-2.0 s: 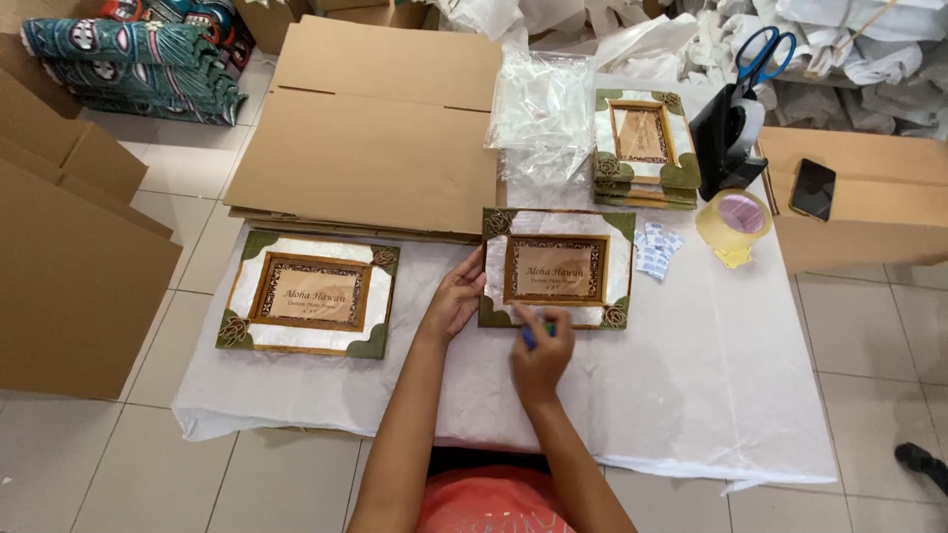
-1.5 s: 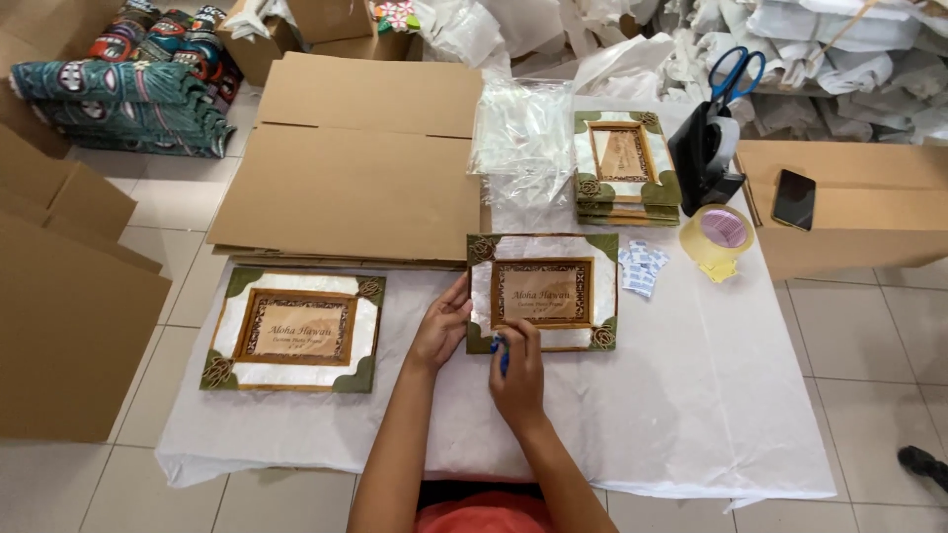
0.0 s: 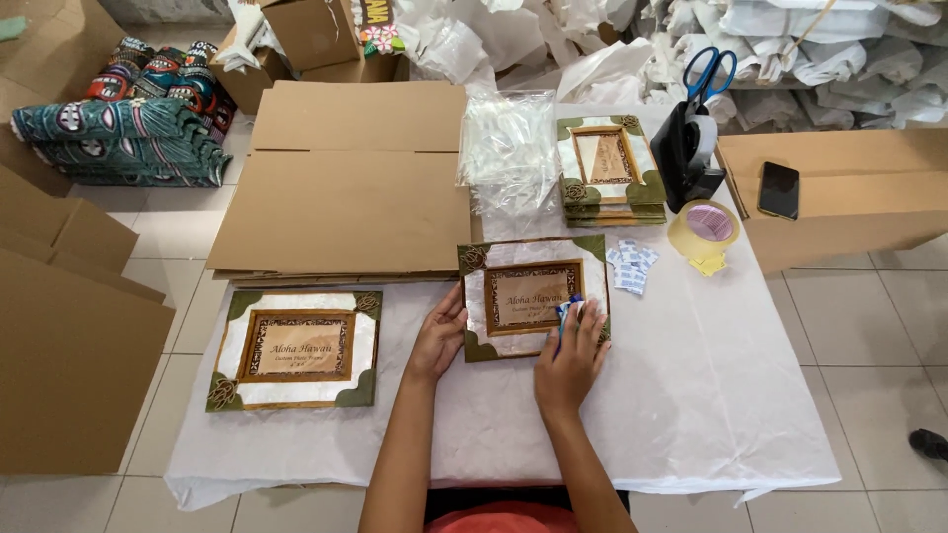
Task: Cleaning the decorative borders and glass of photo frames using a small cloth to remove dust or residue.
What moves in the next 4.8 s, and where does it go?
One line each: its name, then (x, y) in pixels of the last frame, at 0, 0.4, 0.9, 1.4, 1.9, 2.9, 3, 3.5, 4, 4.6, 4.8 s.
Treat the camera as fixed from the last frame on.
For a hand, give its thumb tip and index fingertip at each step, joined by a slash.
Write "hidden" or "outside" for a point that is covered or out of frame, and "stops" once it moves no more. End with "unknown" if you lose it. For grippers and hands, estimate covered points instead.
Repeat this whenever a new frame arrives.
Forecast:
small blue patterned cloth: (567, 314) (557, 333) (564, 328) (601, 345) (593, 340) (573, 334) (563, 333) (549, 323) (598, 306) (588, 315) (563, 319)
right hand: (554, 332)/(573, 305) (534, 332)/(559, 303) (572, 350)/(568, 314) (569, 347)/(576, 308) (562, 358)/(556, 311) (543, 353)/(529, 315) (530, 353)/(512, 321) (513, 345)/(527, 307) (587, 318)/(600, 287) (559, 336)/(555, 304) (539, 344)/(528, 313)

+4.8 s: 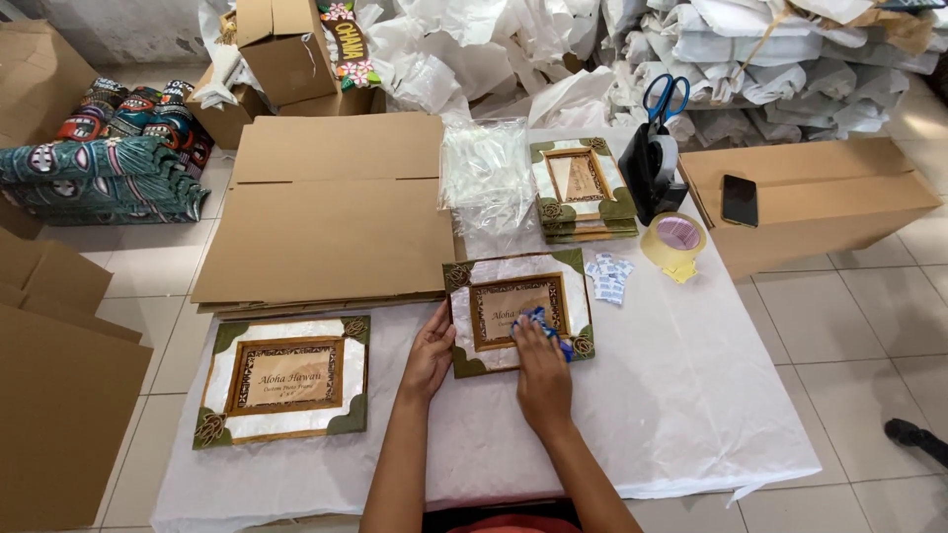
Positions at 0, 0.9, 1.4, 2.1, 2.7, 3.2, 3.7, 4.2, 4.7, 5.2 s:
small blue patterned cloth: (547, 330) (519, 305) (517, 295) (511, 306) (508, 321) (561, 308) (525, 322) (558, 321) (530, 323) (527, 325)
right hand: (526, 356)/(513, 327) (477, 331)/(486, 296) (514, 306)/(516, 284) (511, 313)/(512, 297) (509, 331)/(503, 320) (563, 316)/(563, 293) (530, 353)/(520, 326) (555, 347)/(551, 320) (527, 349)/(517, 328) (528, 345)/(512, 335)

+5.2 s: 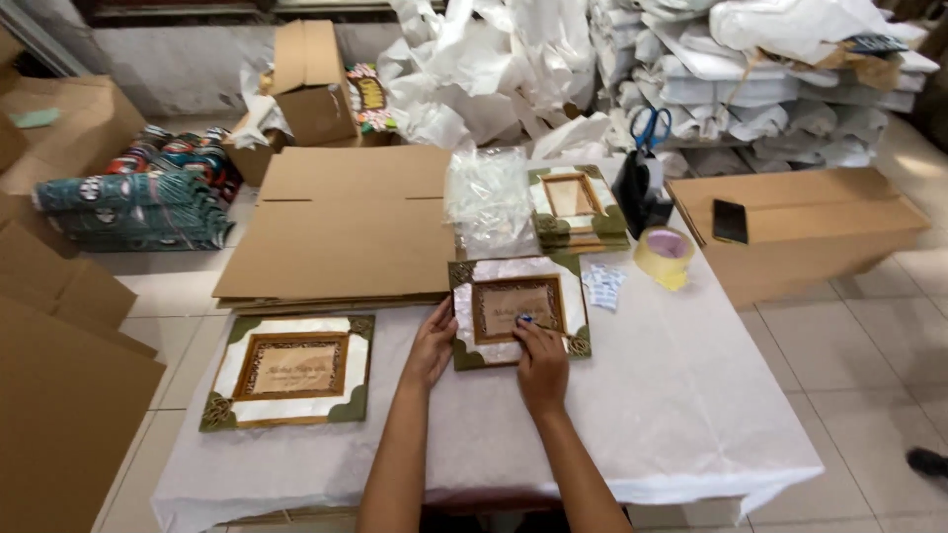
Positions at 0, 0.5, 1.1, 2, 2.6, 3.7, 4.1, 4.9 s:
small blue patterned cloth: (526, 323) (510, 327) (504, 331) (492, 331) (518, 343) (479, 364) (579, 280) (533, 280)
right hand: (528, 343)/(512, 332) (511, 347)/(495, 338) (510, 346)/(494, 334) (491, 351)/(479, 339) (518, 348)/(515, 333) (483, 369)/(470, 362) (579, 286)/(581, 264) (539, 299)/(533, 275)

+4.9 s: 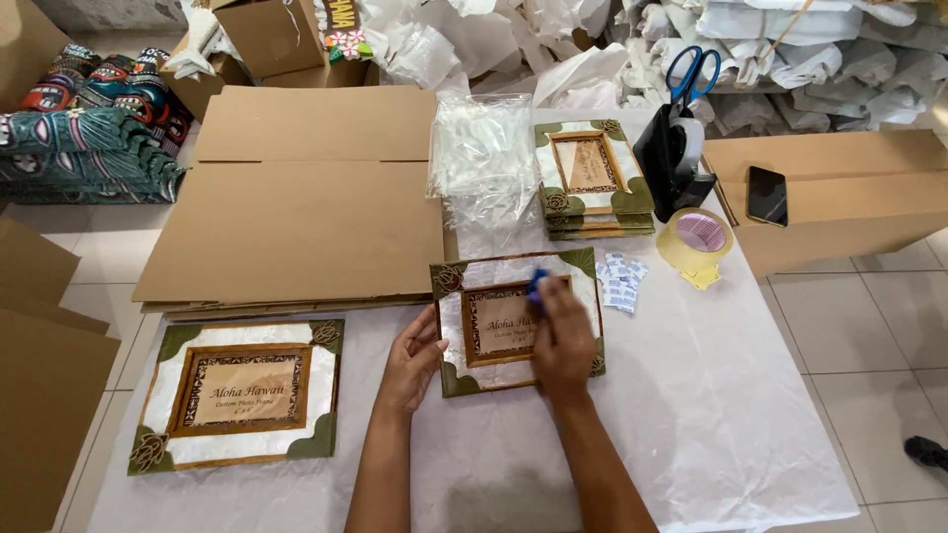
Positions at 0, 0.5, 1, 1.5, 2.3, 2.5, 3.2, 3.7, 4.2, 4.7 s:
green and white photo frame: (517, 320) (525, 323) (525, 323) (527, 323) (531, 320) (532, 320) (533, 319) (524, 330) (471, 327) (263, 416)
small blue patterned cloth: (539, 290) (507, 291) (474, 313) (474, 321) (523, 314) (500, 326) (473, 350) (641, 340) (562, 348) (512, 356)
left hand: (448, 344)/(435, 305) (446, 350)/(435, 309) (449, 350)/(437, 308) (449, 350)/(438, 309) (450, 347)/(439, 307) (449, 348)/(438, 309) (451, 344)/(440, 305) (438, 332)/(433, 300) (343, 393)/(378, 336) (106, 489)/(199, 438)
right hand: (546, 312)/(540, 285) (493, 320)/(477, 290) (470, 345)/(444, 325) (483, 341)/(460, 337) (534, 322)/(517, 311) (507, 337)/(490, 327) (478, 358)/(472, 369) (653, 311)/(631, 302) (548, 303)/(531, 305) (510, 307)/(486, 331)

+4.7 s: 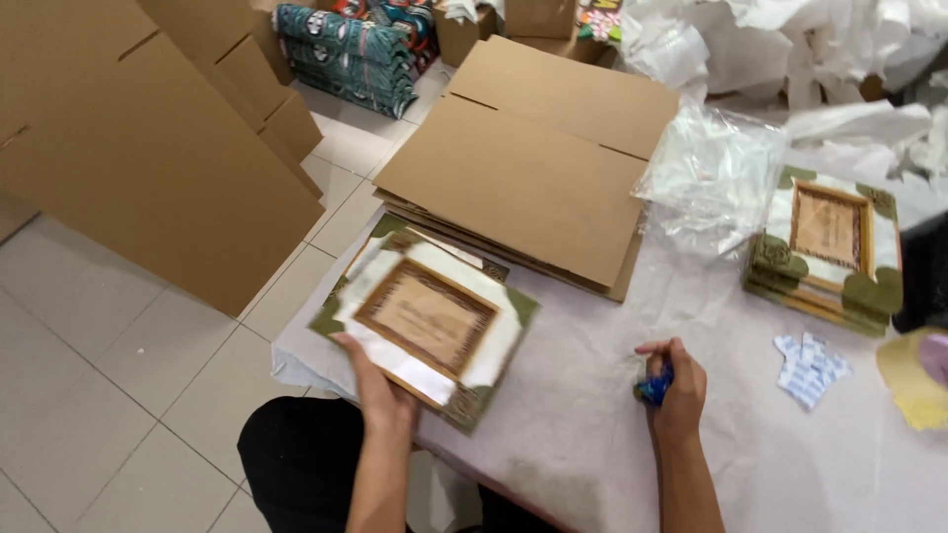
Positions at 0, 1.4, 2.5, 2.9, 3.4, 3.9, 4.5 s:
green and white photo frame: (425, 320) (411, 285) stops
small blue patterned cloth: (655, 385) (638, 382) (781, 404) (873, 341) (869, 322) (884, 327) (911, 430)
green and white photo frame: (829, 232) (829, 232) (829, 232) (829, 232) (831, 236) (843, 236) (897, 312)
left hand: (328, 315)/(378, 312) (350, 280)/(320, 288) (645, 369)/(645, 344) (636, 370)/(646, 342) (650, 383)/(679, 362) (682, 397)/(683, 351) (694, 393)/(687, 355)
right hand: (677, 338)/(639, 348) (646, 341)/(626, 351) (805, 378)/(815, 372) (874, 307)/(923, 314) (854, 287)/(909, 299) (861, 286)/(912, 311) (945, 386)/outside

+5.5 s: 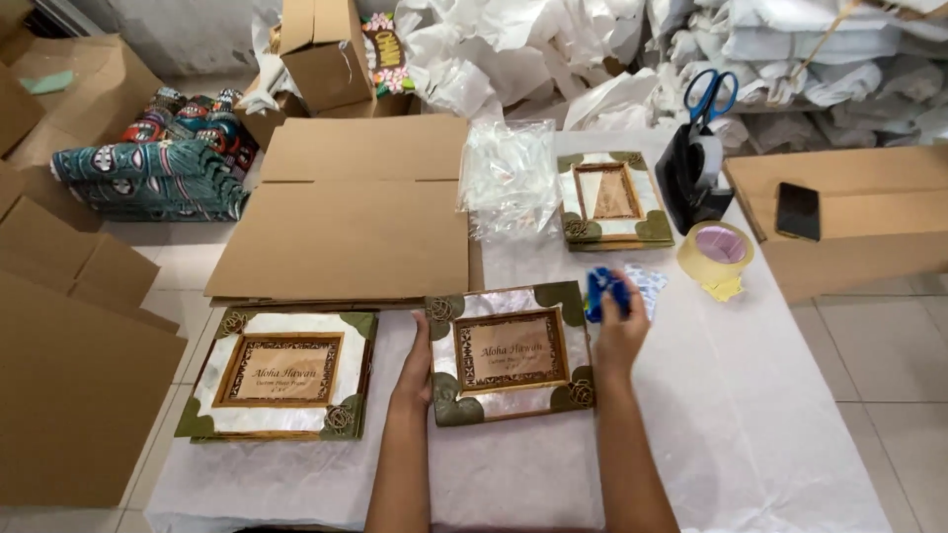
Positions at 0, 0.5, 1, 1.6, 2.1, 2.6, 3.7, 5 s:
small blue patterned cloth: (606, 295) (555, 295) (558, 303) (602, 303) (578, 289) (564, 290) (571, 297) (607, 293)
green and white photo frame: (510, 352) (510, 358) (511, 359) (530, 337) (533, 335) (528, 327) (526, 336) (532, 340)
left hand: (423, 289)/(435, 303) (417, 320)/(429, 328) (413, 321)/(437, 326) (468, 281)/(472, 290) (458, 296)/(478, 295) (453, 289)/(467, 289) (451, 295)/(461, 303) (454, 299)/(468, 304)
right hand: (597, 299)/(612, 274) (535, 314)/(538, 284) (557, 319)/(555, 290) (594, 305)/(614, 275) (566, 297)/(587, 265) (553, 296)/(576, 262) (561, 306)/(574, 271) (609, 310)/(607, 277)

